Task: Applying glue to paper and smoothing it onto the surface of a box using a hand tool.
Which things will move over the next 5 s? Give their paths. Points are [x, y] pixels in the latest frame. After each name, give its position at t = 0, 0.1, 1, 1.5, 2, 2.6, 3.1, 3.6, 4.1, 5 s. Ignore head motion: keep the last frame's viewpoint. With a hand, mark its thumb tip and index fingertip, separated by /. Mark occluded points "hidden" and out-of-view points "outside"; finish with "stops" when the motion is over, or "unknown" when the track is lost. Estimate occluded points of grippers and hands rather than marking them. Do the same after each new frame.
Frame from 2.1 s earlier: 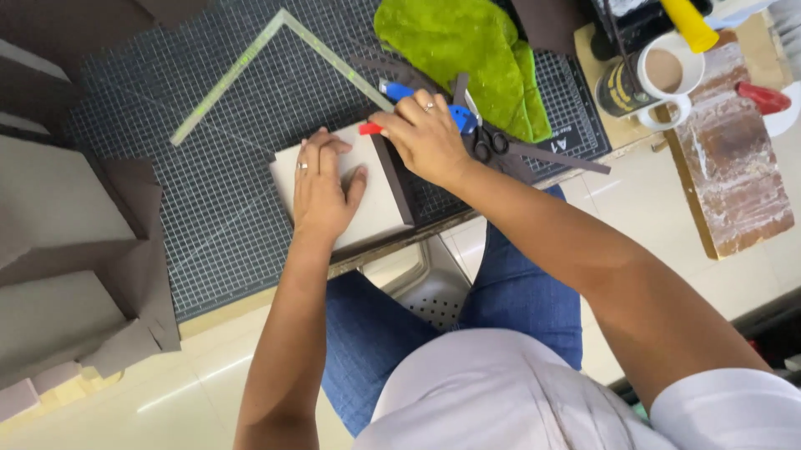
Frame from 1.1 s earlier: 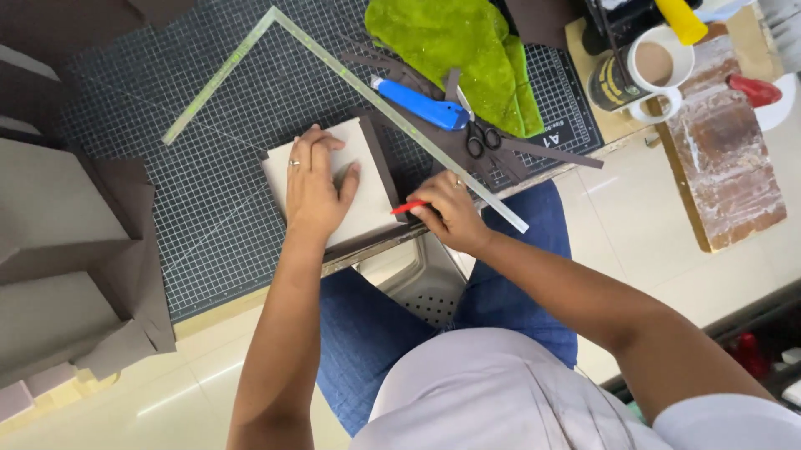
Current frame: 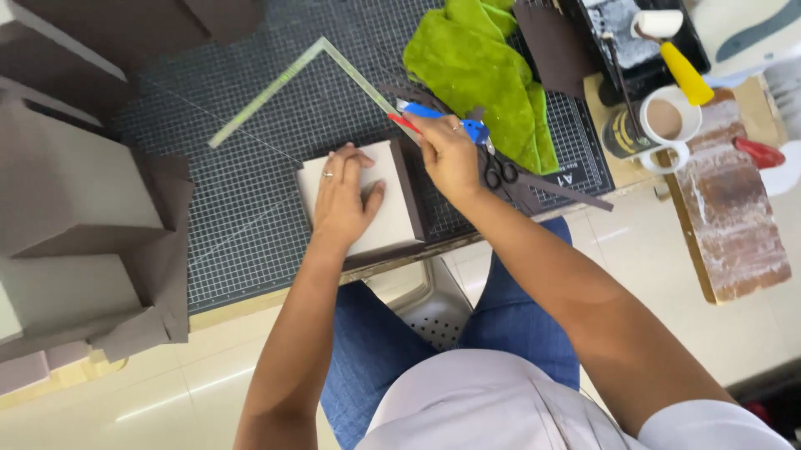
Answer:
grey cardboard box covered in brown paper: [363, 202] [362, 206] [336, 204] [342, 218] [337, 208] [338, 212] [338, 208] [343, 213] stops
red plastic squeegee: [404, 124] [389, 141] [397, 166] [438, 207] [396, 203] [358, 144] [427, 265] [437, 196] stops
small glue roller with yellow handle: [672, 58] [672, 58] [672, 58] [672, 58] [672, 58] [672, 58] [672, 58] [672, 58] [679, 38] [536, 83]
left hand: [382, 187]/[368, 167] [383, 187]/[368, 168] [289, 241]/[238, 224] [346, 181]/[341, 156] [357, 187]/[345, 169] [357, 188]/[344, 167] [359, 184]/[346, 166] [413, 199]/[380, 156] [414, 201]/[387, 158] [409, 189]/[385, 149]
right hand: [410, 139]/[394, 125] [408, 137]/[390, 130] [385, 174]/[388, 167] [426, 212]/[429, 206] [408, 205]/[388, 196] [375, 144]/[353, 141] [444, 249]/[425, 247] [506, 125]/[514, 94] [691, 62]/[688, 44] [559, 120]/[567, 84]

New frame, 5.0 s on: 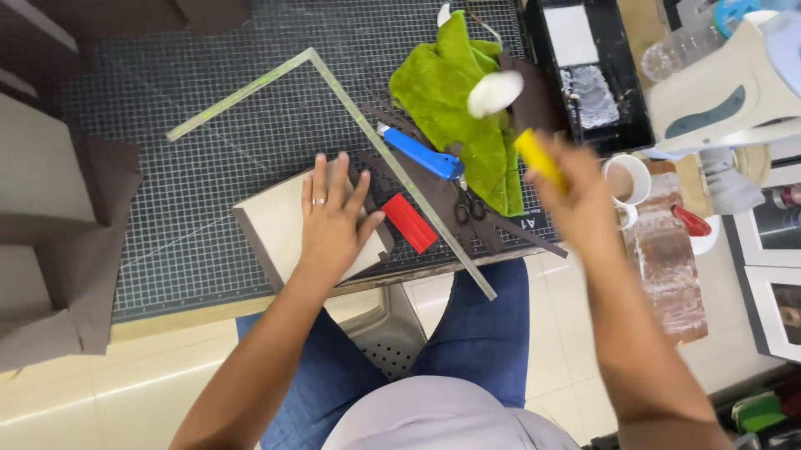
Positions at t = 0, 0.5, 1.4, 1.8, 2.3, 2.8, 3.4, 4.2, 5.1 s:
grey cardboard box covered in brown paper: [313, 228] [321, 227] [311, 234] [310, 233] [309, 235] [312, 230] [311, 232] [308, 248] [309, 255]
small glue roller with yellow handle: [523, 138] [409, 238] [375, 180] [376, 175] [376, 187] [444, 263] [434, 257] [434, 244] [448, 253]
left hand: [383, 213]/[364, 169] [355, 151]/[360, 130] [307, 106]/[329, 113] [303, 107]/[326, 111] [305, 108]/[331, 112] [306, 110]/[340, 113] [330, 112]/[349, 101] [392, 177]/[400, 139] [392, 188]/[402, 149]
right hand: [535, 170]/[546, 138] [431, 266]/[417, 243] [395, 204]/[388, 176] [396, 202]/[387, 174] [398, 215]/[391, 186] [461, 302]/[456, 269] [449, 292]/[445, 258] [450, 274]/[443, 244] [467, 280]/[459, 252]

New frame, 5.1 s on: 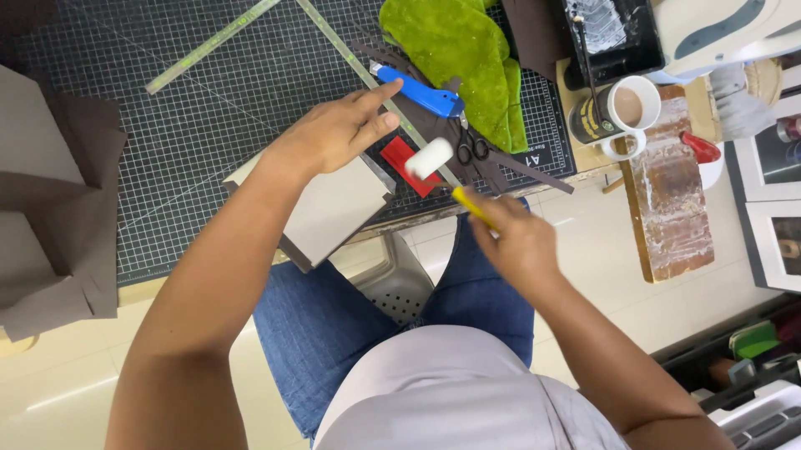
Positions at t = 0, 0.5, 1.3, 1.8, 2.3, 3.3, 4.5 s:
grey cardboard box covered in brown paper: [313, 200] [315, 179] [299, 180] [259, 182] [218, 181] [285, 170] [281, 172]
red plastic squeegee: [408, 167] [408, 167] [408, 167] [408, 167] [408, 167] [395, 152] [393, 223]
small glue roller with yellow handle: [456, 190] [629, 43] [597, 48] stops
left hand: [394, 119]/[400, 81] [396, 224]/[394, 180] [349, 234]/[300, 174] [211, 212]/[170, 176] [156, 230]/[119, 204] [318, 188]/[297, 153] [313, 174]/[286, 152]
right hand: [476, 218]/[467, 189] [630, 61]/[641, 43] [415, 125]/[412, 119] [345, 185]/[326, 165] [280, 201]/[250, 154] [403, 164]/[406, 149] [399, 229]/[389, 218]

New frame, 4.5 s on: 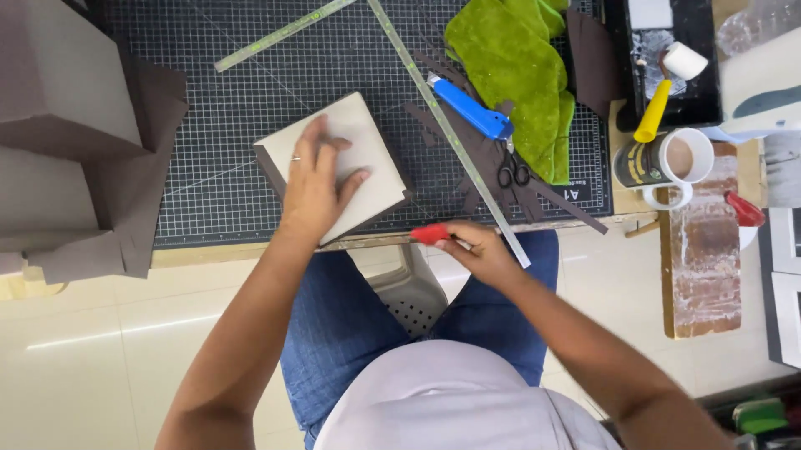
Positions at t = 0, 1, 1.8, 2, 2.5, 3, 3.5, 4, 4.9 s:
grey cardboard box covered in brown paper: [333, 166] [349, 187] [354, 195] [353, 193] [351, 187] [351, 186] [363, 185] stops
red plastic squeegee: [431, 234] [385, 142] [396, 144] [394, 153] [402, 160] [461, 108] [456, 97] [510, 55] [434, 202]
green cloth: [513, 75] [513, 75] [513, 75] [513, 75] [513, 75] [513, 75] [516, 48] [565, 14] [462, 86]
left hand: [362, 173]/[341, 148] [383, 255]/[377, 203] [383, 256]/[372, 129] [383, 254]/[371, 133] [384, 252]/[368, 146] [390, 249]/[379, 169] [413, 247]/[406, 167] [412, 248]/[405, 169] [410, 247]/[405, 179]
right hand: [435, 241]/[428, 229] [411, 162]/[393, 139] [428, 160]/[410, 139] [422, 170]/[401, 146] [428, 175]/[413, 158] [475, 124]/[469, 115] [469, 67]/[480, 53] [534, 4]/[531, 15] [435, 162]/[425, 148]

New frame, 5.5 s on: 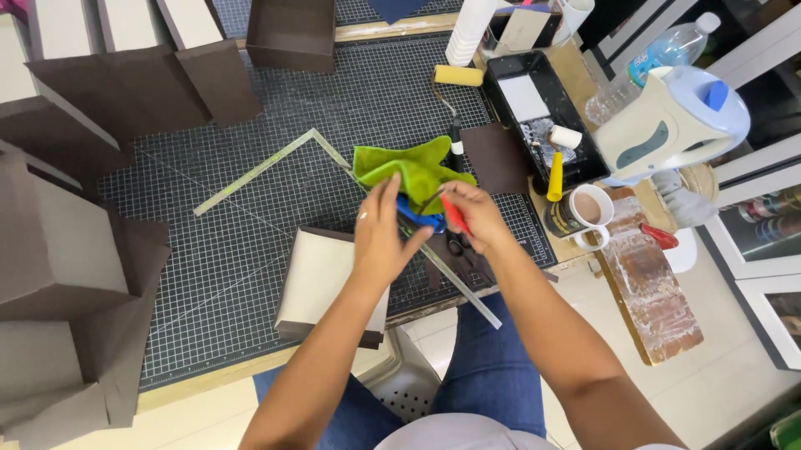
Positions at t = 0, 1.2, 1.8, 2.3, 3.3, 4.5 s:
grey cardboard box covered in brown paper: [328, 286] [328, 286] [328, 286] [328, 286] [313, 300] [310, 295]
red plastic squeegee: [454, 215] [439, 174] [444, 199] [464, 215] [342, 258] [315, 255]
green cloth: [411, 172] [418, 169] [426, 159] [363, 142] stops
left hand: [426, 227]/[398, 177] [436, 175]/[429, 177] [423, 156]/[414, 161] [352, 171]/[324, 151] [358, 303]/[356, 295] [358, 306]/[353, 302]
right hand: [447, 190]/[441, 188] [442, 182]/[442, 173] [447, 200]/[446, 191] [466, 221]/[463, 211] [365, 260]/[349, 253] [344, 254]/[331, 248]

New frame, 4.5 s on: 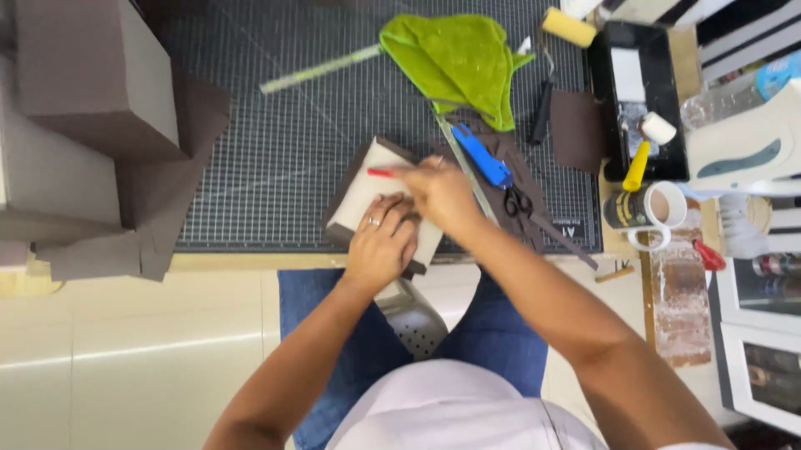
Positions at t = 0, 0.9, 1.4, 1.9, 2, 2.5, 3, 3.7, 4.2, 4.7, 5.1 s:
grey cardboard box covered in brown paper: [388, 206] [370, 208] [369, 202] [370, 205] [370, 204] [372, 203] stops
red plastic squeegee: [382, 172] [417, 176] [407, 154] [401, 145] [409, 148] [404, 142] [428, 214] [430, 221] [435, 223] [445, 237] [446, 235]
left hand: [417, 235]/[412, 229] [386, 205]/[381, 188] stops
right hand: [411, 180]/[399, 171] [428, 175]/[422, 167] [419, 155]/[412, 149] [412, 144]/[404, 138] [417, 146]/[410, 141] [414, 142]/[408, 136] [437, 211]/[428, 204] [442, 222]/[432, 216] [447, 225]/[436, 219] [457, 239]/[446, 232] [458, 236]/[450, 230]

